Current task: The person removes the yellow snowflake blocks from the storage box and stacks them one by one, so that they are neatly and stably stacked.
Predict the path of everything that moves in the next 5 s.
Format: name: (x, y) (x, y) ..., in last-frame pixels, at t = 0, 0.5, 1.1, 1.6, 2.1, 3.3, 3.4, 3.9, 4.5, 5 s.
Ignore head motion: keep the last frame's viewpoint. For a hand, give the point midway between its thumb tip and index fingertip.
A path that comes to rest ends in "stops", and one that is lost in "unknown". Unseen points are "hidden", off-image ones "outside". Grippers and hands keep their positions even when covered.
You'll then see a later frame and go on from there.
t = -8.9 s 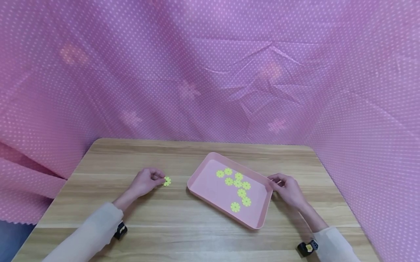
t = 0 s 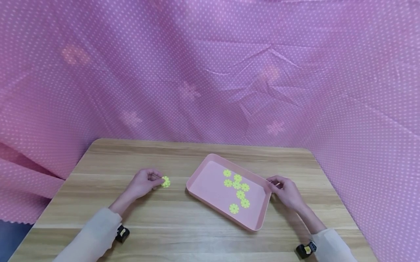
left hand: (161, 180) (162, 184) (161, 180) (163, 181) (161, 175) (193, 172) (197, 174) (211, 179) (223, 179) (225, 179)

